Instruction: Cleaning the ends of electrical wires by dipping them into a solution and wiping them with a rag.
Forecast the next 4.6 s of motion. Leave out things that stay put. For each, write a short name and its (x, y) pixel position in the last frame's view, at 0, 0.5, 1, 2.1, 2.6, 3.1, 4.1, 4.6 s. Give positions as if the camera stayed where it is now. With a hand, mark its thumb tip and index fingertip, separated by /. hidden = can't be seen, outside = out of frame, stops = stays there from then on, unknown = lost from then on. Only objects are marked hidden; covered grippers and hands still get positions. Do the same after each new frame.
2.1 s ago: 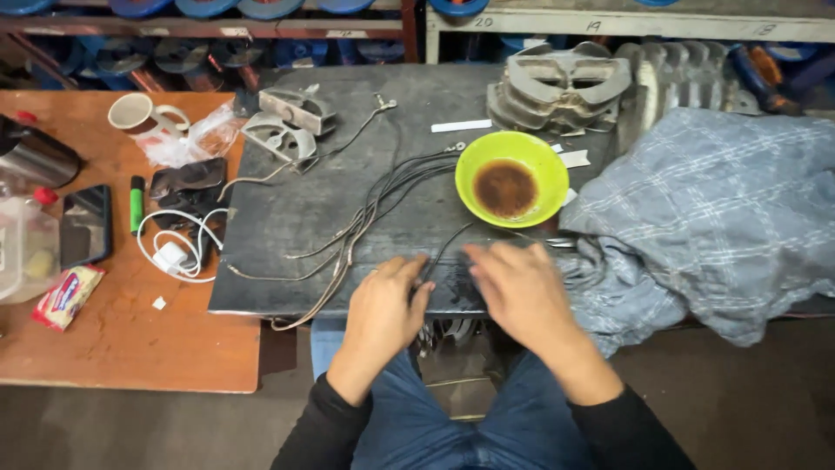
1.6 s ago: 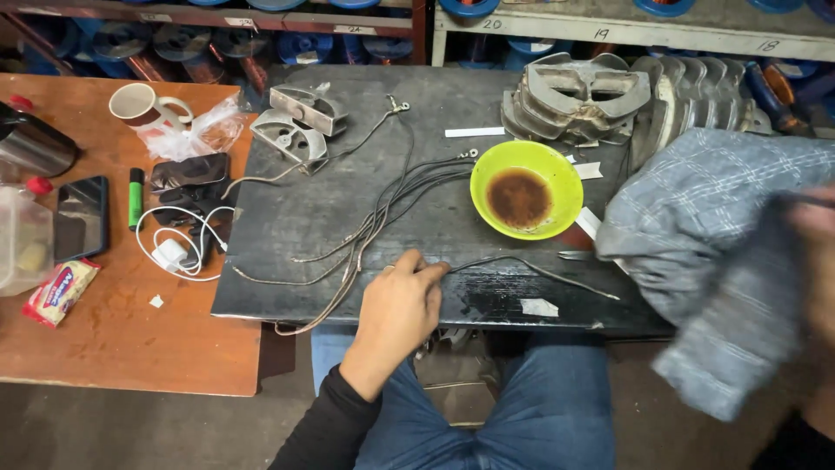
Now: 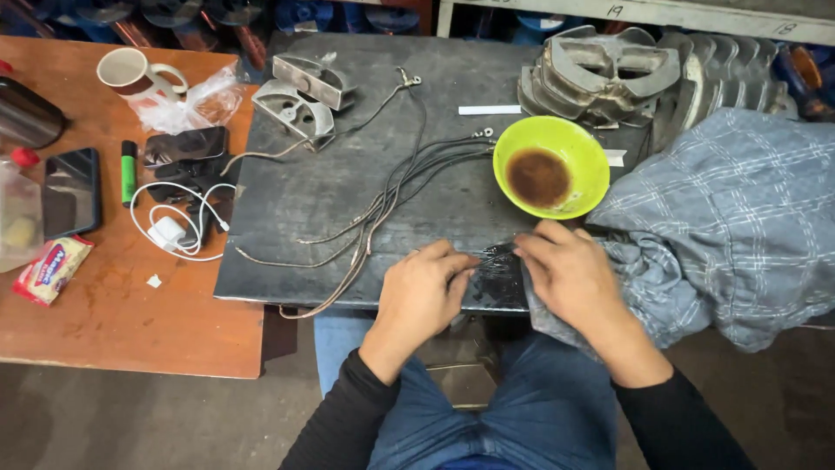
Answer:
blue-grey plaid cloth: (711, 228) (722, 224) (734, 231) (727, 230) (719, 229) (723, 230) (727, 231) (734, 230)
right hand: (523, 254)/(517, 248) (526, 265)/(523, 258) (503, 279)/(495, 284) (526, 257)/(521, 255) (529, 262)/(524, 262) (509, 269)/(505, 272) (498, 273)/(489, 269) (532, 262)/(521, 258)

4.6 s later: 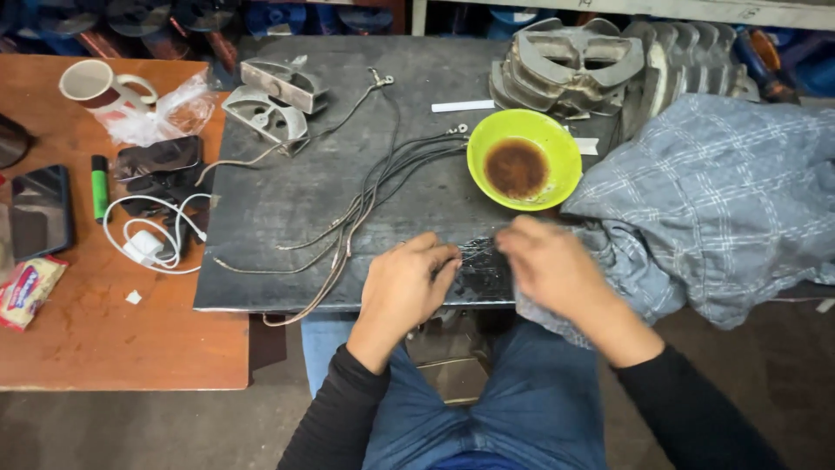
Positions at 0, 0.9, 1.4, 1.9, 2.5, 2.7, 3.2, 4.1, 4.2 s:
right hand: (510, 254)/(500, 250) (504, 258)/(493, 254) (479, 270)/(472, 271) (509, 245)/(508, 244) (481, 268)/(476, 266) (521, 251)/(521, 250) (486, 266)/(481, 268) (501, 263)/(495, 268) (518, 256)/(517, 261)

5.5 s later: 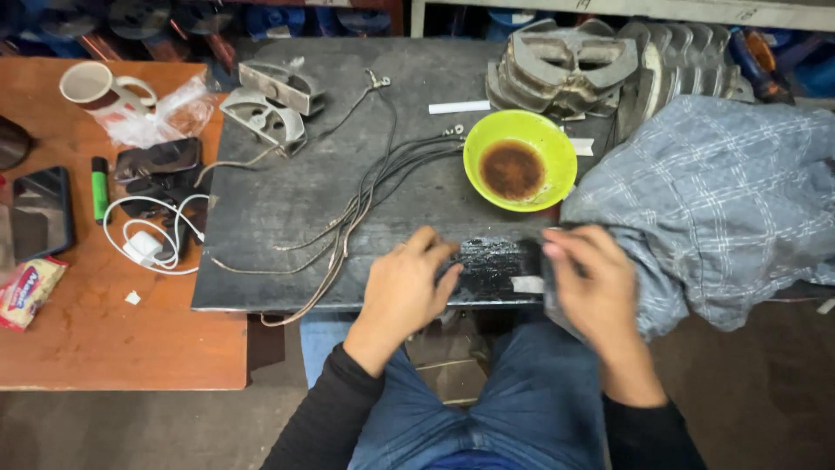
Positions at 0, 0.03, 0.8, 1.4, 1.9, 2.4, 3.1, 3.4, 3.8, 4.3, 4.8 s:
blue-grey plaid cloth: (698, 213) (697, 214) (695, 210) (676, 209) (671, 210) stops
wire with ring terminal: (489, 243) (489, 244) (445, 309) (463, 326) (462, 304) stops
left hand: (457, 271)/(456, 254) (456, 271)/(455, 258) (386, 333)/(385, 323) (449, 333)/(458, 338) (464, 310)/(451, 315) (458, 308)/(449, 325) (462, 308)/(451, 325) (461, 308)/(448, 328) (460, 310)/(452, 321) stops
right hand: (550, 245)/(541, 244) (562, 244)/(554, 240) (539, 293)/(527, 269) (529, 287)/(519, 271) (483, 295)/(476, 285) (477, 302)/(459, 296) (473, 286)/(470, 274) (478, 288)/(470, 279) (476, 283)/(470, 279) (486, 277)/(481, 276) (476, 297)/(467, 291)

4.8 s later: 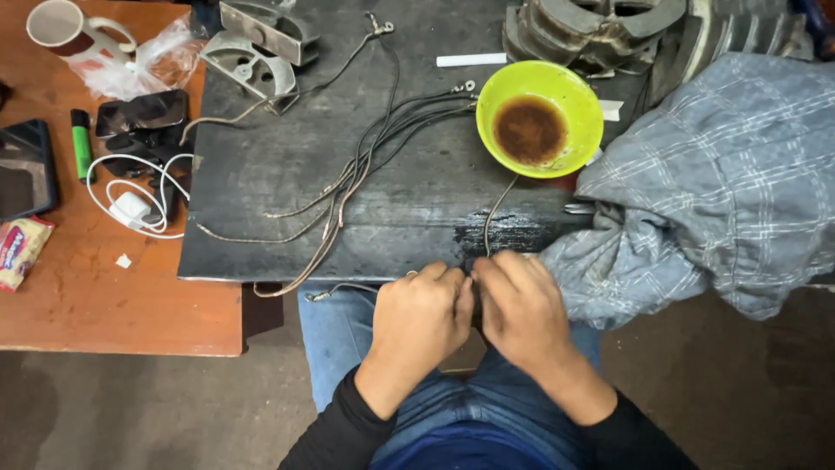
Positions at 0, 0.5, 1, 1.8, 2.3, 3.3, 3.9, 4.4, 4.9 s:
blue-grey plaid cloth: (707, 189) (719, 193) (725, 191) (719, 198) (717, 197) (705, 194) (715, 195) (710, 195) (701, 192)
right hand: (482, 276)/(474, 269) (492, 269)/(484, 263) (485, 277)/(479, 275) (497, 264)/(489, 264) (486, 275)/(480, 279) (499, 264)/(489, 269) (500, 268)/(488, 273) (559, 236)/(548, 225) (498, 240)/(489, 235)

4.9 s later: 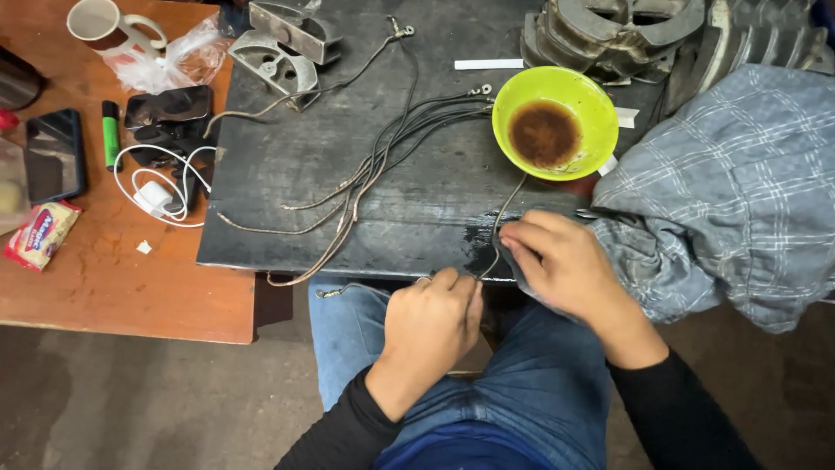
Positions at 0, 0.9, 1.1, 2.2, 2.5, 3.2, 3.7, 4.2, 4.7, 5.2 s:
blue-grey plaid cloth: (715, 198) (709, 198) (714, 202) (720, 202) (724, 203) (732, 205) (740, 209) (733, 205) (739, 208) (730, 202)
right hand: (509, 240)/(499, 235) (503, 241)/(493, 238) (506, 247)/(498, 247) (507, 262)/(496, 252) (514, 261)/(508, 253) (505, 264)/(500, 256) (491, 284)/(494, 279) (505, 271)/(497, 264) (509, 263)/(498, 254) (502, 281)/(487, 263)

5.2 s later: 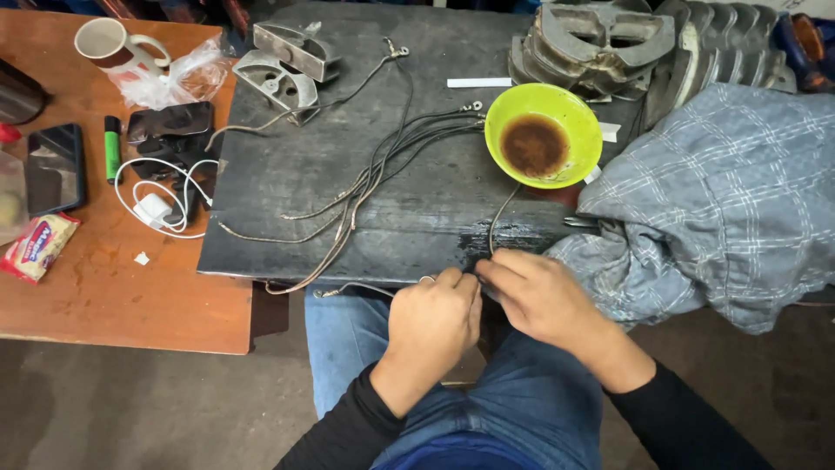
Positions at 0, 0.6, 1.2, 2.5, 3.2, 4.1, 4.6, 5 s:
blue-grey plaid cloth: (705, 209) (700, 210) (693, 206) (689, 209) (699, 208) (688, 200) (692, 199) (697, 200)
right hand: (495, 287)/(480, 270) (496, 291)/(487, 275) (499, 266)/(492, 257) (497, 278)/(489, 266) (497, 264)/(490, 261) (491, 275)/(484, 269) stops

